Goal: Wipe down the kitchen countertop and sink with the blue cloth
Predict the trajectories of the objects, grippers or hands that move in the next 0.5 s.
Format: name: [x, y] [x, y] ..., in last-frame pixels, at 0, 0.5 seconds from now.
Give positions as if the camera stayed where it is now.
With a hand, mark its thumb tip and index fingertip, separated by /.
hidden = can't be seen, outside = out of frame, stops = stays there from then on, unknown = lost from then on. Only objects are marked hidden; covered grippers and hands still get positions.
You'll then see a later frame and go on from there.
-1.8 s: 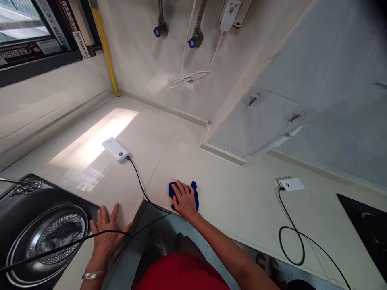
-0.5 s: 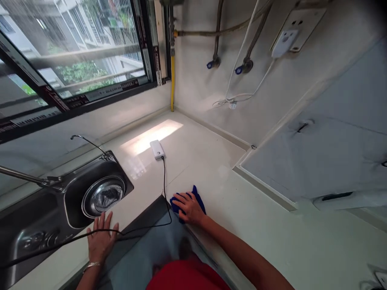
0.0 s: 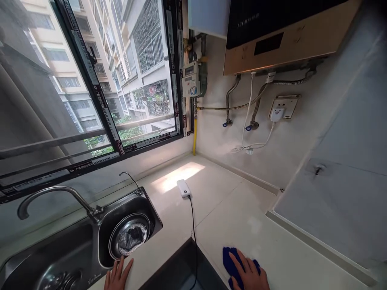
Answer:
blue cloth: [241, 268] [215, 240]
right hand: [237, 278]/[228, 256] [212, 219]/[211, 224]

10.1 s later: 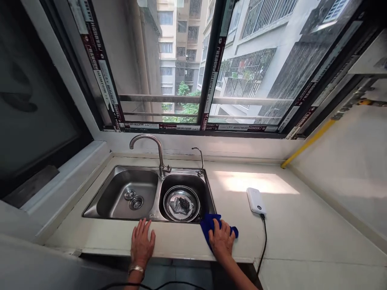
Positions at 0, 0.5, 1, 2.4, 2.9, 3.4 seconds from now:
blue cloth: [216, 230] [165, 234] [128, 249] [139, 246] [127, 218] [134, 181]
right hand: [214, 231]/[214, 221] [164, 242]/[165, 224] [132, 268]/[123, 248] [185, 289]/[177, 281] unknown

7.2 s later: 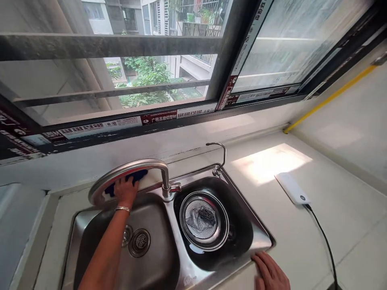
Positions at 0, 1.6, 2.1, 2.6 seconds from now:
blue cloth: [126, 181] [120, 181] [155, 179] [195, 176]
left hand: [136, 180]/[133, 178] [126, 183]/[121, 182] unknown
right hand: [260, 276]/[252, 257] [260, 272]/[252, 253] [257, 270]/[249, 251] [287, 269]/[277, 247]

